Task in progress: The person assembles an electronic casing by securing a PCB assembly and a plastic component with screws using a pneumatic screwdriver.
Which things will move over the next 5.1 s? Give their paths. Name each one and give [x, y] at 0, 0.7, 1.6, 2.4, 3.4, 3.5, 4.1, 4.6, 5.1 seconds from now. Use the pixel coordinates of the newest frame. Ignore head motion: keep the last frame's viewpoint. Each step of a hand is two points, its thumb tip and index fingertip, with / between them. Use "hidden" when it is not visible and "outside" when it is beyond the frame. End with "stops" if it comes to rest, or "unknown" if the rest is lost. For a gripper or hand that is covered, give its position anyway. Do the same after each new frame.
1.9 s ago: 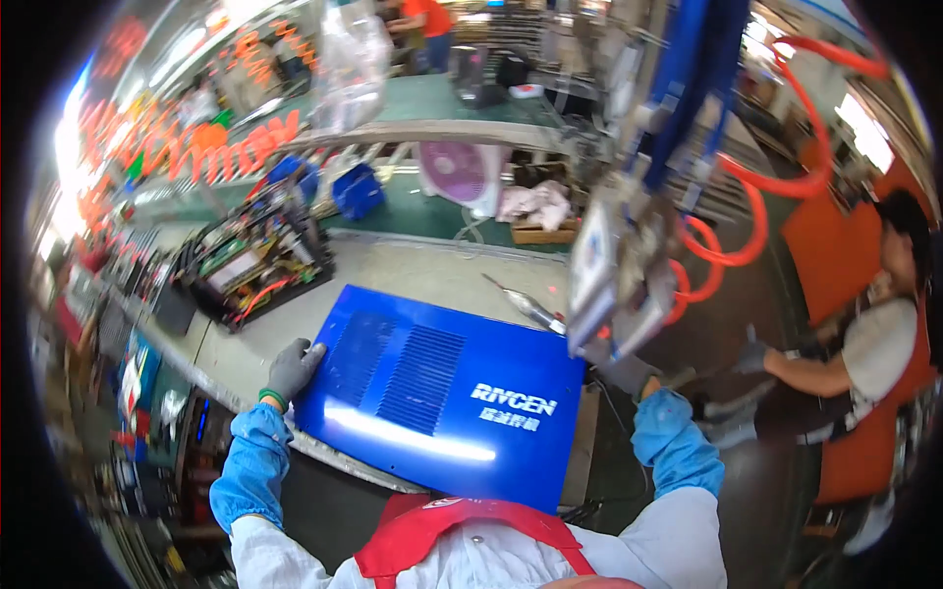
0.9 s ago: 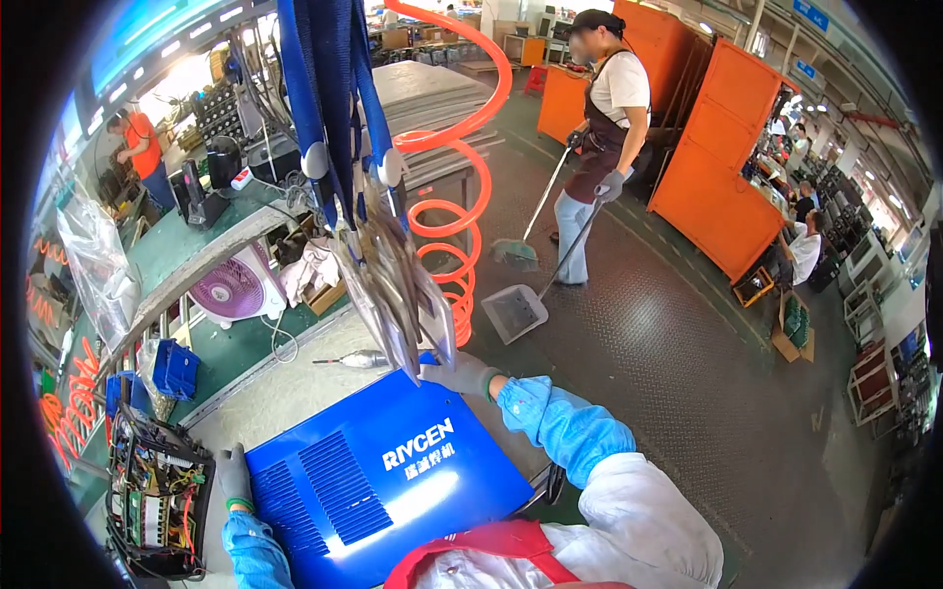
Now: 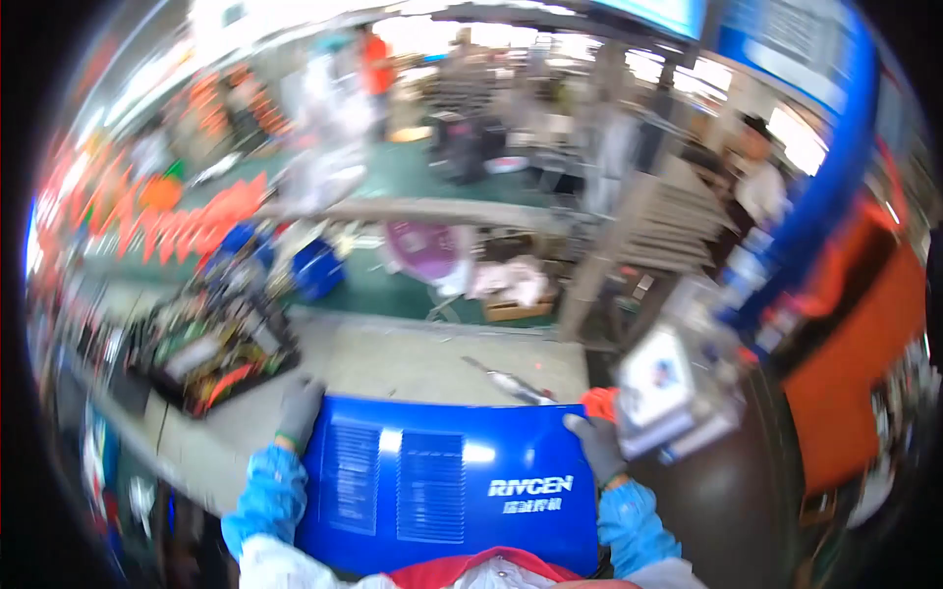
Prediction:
blue welding machine casing: [449, 483] [417, 487] [443, 463] [459, 428] [420, 553] [420, 556] [440, 488] [427, 479] [420, 472]
pneumatic screwdriver with orange coiled hose: [513, 384] [513, 384] [513, 384] [513, 384] [513, 384] [513, 384] [513, 384] [513, 384] [535, 376]
left hand: [317, 384]/[316, 387] [242, 470]/[246, 465] [273, 476]/[274, 457] [337, 330]/[333, 343] [270, 552]/[276, 550] [278, 574]/[285, 565] [291, 520]/[302, 511] [321, 511]/[285, 504] [315, 512]/[277, 509]
right hand: [571, 418]/[570, 420] [604, 392]/[579, 400] [575, 527]/[573, 502] [609, 485]/[609, 469] outside outside [573, 573]/[567, 575] [555, 387]/[566, 376] [559, 408]/[560, 404]

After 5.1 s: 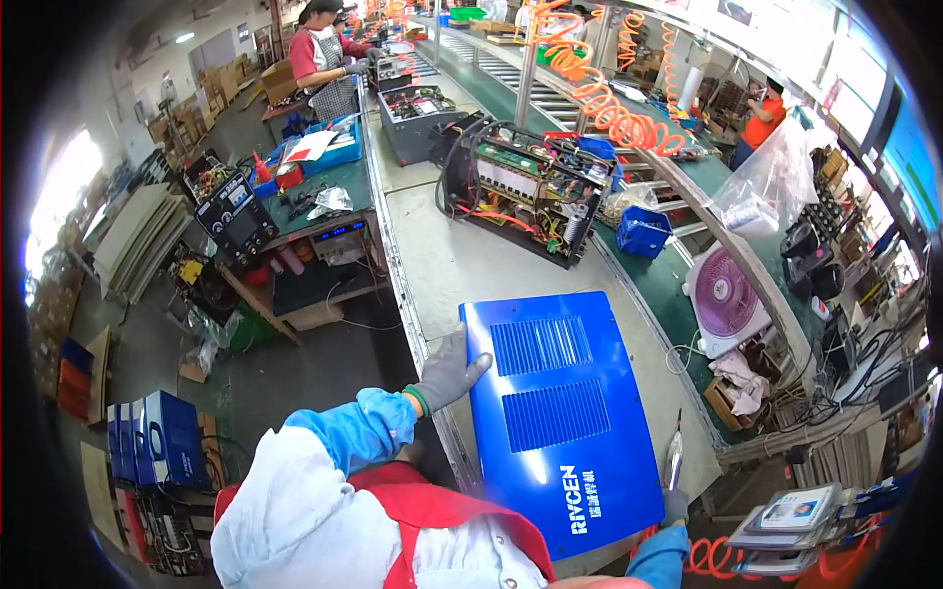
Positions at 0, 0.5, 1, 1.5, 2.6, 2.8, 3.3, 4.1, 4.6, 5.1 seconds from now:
pneumatic screwdriver with orange coiled hose: [673, 459] [656, 551] [506, 512] [566, 567] outside outside outside outside outside outside
left hand: [485, 356]/[457, 322] [563, 378]/[569, 377] [456, 499]/[487, 495] [502, 528]/[547, 504] [522, 496]/[537, 490] [523, 495]/[538, 489] [522, 495]/[536, 490] [518, 495]/[536, 490] [523, 497]/[540, 491] [540, 537]/[562, 528]
right hand: [655, 495]/[657, 495] outside/[664, 584] [500, 542]/[537, 541] [527, 546]/[585, 506] outside/[656, 588] outside/[658, 581] [607, 585]/[655, 573] [587, 563]/[626, 540] [607, 567]/[646, 553] [604, 574]/[651, 554]

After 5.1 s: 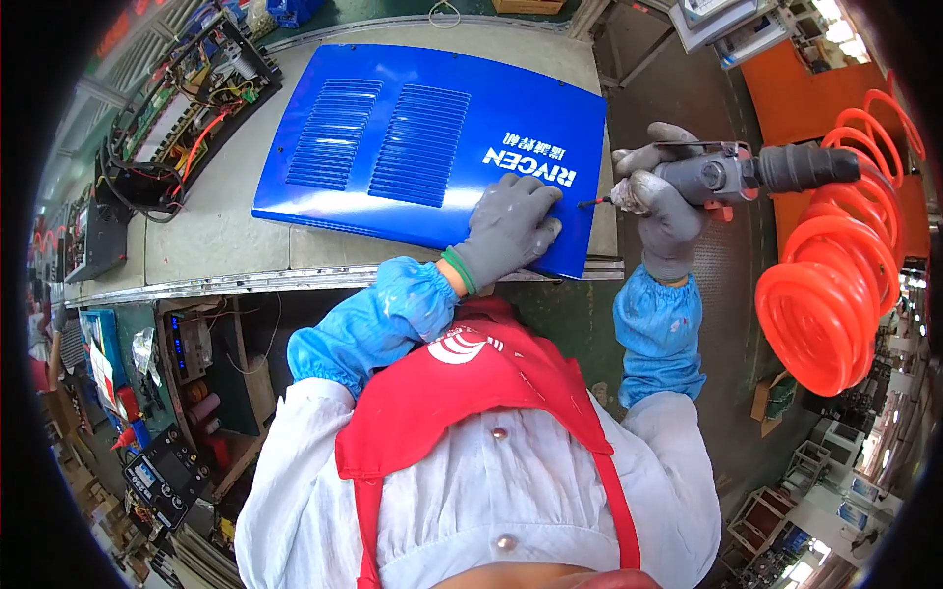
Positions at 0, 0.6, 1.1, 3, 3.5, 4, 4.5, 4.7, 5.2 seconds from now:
blue welding machine casing: [436, 156] [438, 150] [442, 145] [435, 144] [421, 145] [387, 135] [387, 131] [392, 131] [381, 130]
pneumatic screwdriver with orange coiled hose: [710, 178] [749, 151] [679, 44] [650, 12] [684, 38] outside outside outside outside
left hand: [555, 226]/[556, 197] [547, 206]/[546, 174] [526, 223]/[528, 203] [526, 219]/[529, 200] [476, 132]/[479, 120] [400, 159]/[402, 138] [381, 171]/[383, 151] [384, 172]/[386, 151] [395, 174]/[394, 166]
right hand: [649, 182]/[654, 125] [688, 130]/[702, 79] [628, 37]/[635, 12] [609, 24]/outside [643, 35]/outside outside outside outside outside

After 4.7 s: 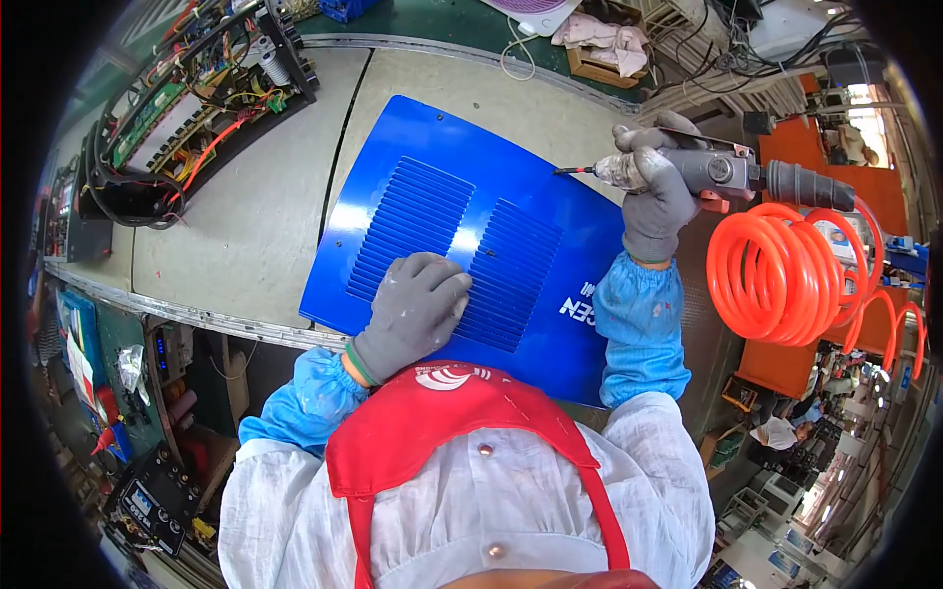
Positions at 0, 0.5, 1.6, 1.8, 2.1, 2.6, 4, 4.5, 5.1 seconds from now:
blue welding machine casing: [471, 250] [459, 244] [438, 254] [438, 254] [438, 254] [452, 240] [470, 232] [474, 236] [475, 242]
pneumatic screwdriver with orange coiled hose: [707, 172] [665, 153] [678, 208] [681, 233] [652, 187] [646, 135] [526, 1] [529, 6] [575, 42]
left hand: [459, 299]/[467, 281] [470, 304]/[469, 291] [470, 253]/[495, 226] [444, 259]/[470, 236] [380, 240]/[400, 252] [384, 250]/[372, 228] [379, 242]/[363, 224] [374, 239]/[361, 225] [364, 235]/[353, 215]
right hand: [646, 158]/[660, 115] [633, 135]/[635, 101] [619, 200]/[628, 184] [607, 234]/[630, 200] [606, 190]/[575, 112] [581, 131]/[537, 96] [456, 39]/[465, 5] [456, 47]/[459, 6] [486, 56]/[493, 8]

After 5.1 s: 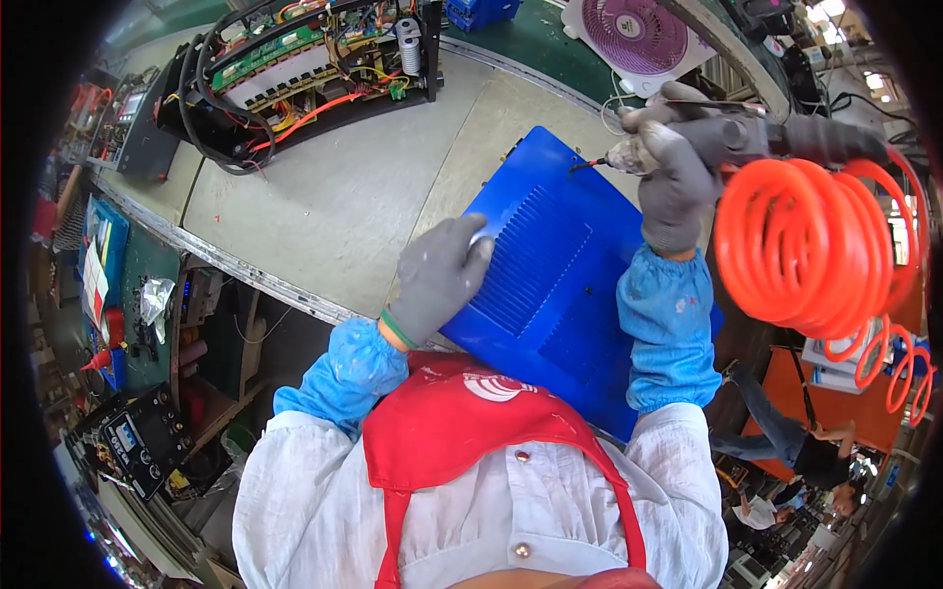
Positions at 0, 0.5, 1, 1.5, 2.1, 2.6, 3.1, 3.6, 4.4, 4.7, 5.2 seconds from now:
blue welding machine casing: [567, 272] [549, 278] [549, 278] [541, 273] [538, 274] [536, 281] [538, 280] [550, 283] [576, 296] stops
pneumatic screwdriver with orange coiled hose: [722, 143] [772, 307] [686, 269] [666, 212] [649, 196] [618, 166] [643, 153] [706, 203] [808, 377] [738, 232] [648, 172]
left hand: [490, 240]/[481, 218] [519, 282]/[544, 298] [410, 297]/[411, 289] [427, 301]/[420, 290] [429, 301]/[422, 289] [431, 301]/[423, 291] [431, 303]/[422, 289] [459, 275]/[463, 235] [585, 294]/[590, 273] [581, 289]/[575, 282] [379, 313]/[404, 311]
right hand: [659, 130]/[667, 91] [736, 384]/[756, 269] [582, 348]/[595, 245] [516, 249]/[535, 167] [489, 249]/[492, 163] [449, 248]/[438, 171] [478, 223]/[471, 152] [540, 268]/[554, 162] [778, 392]/[803, 339] [739, 243]/[753, 224] [661, 200]/[664, 191]

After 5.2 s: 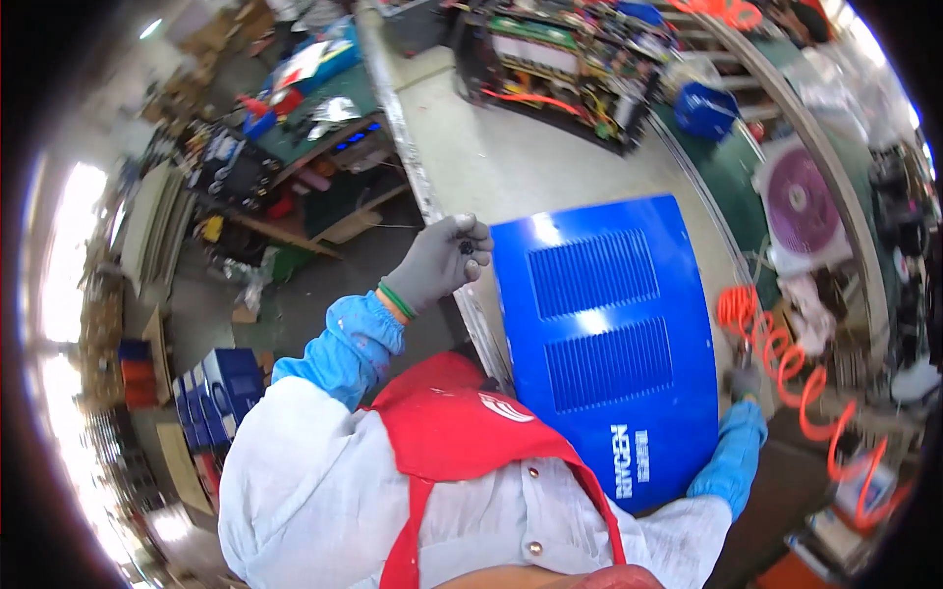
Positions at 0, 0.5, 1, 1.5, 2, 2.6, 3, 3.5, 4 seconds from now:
blue welding machine casing: [607, 336] [602, 339] [604, 370] [559, 329] [559, 346] [590, 358] [571, 346] [551, 325] [640, 338]
pneumatic screwdriver with orange coiled hose: [741, 346] hidden hidden hidden hidden [708, 329] [708, 329] hidden hidden
left hand: [473, 217]/[488, 232] [490, 259]/[493, 251] [499, 271]/[514, 258] [485, 295]/[508, 270] [474, 310]/[495, 281] [452, 282]/[444, 283] [448, 265]/[454, 262] [507, 212]/[492, 215] [646, 189]/[626, 188]
right hand: [734, 370]/[743, 366] [727, 464]/[725, 463] [545, 510]/[566, 512] [558, 521]/[584, 537] [583, 520]/[592, 512] [580, 545]/[577, 530] [591, 561]/[585, 544] [648, 562]/[652, 541] [759, 511]/[766, 492]

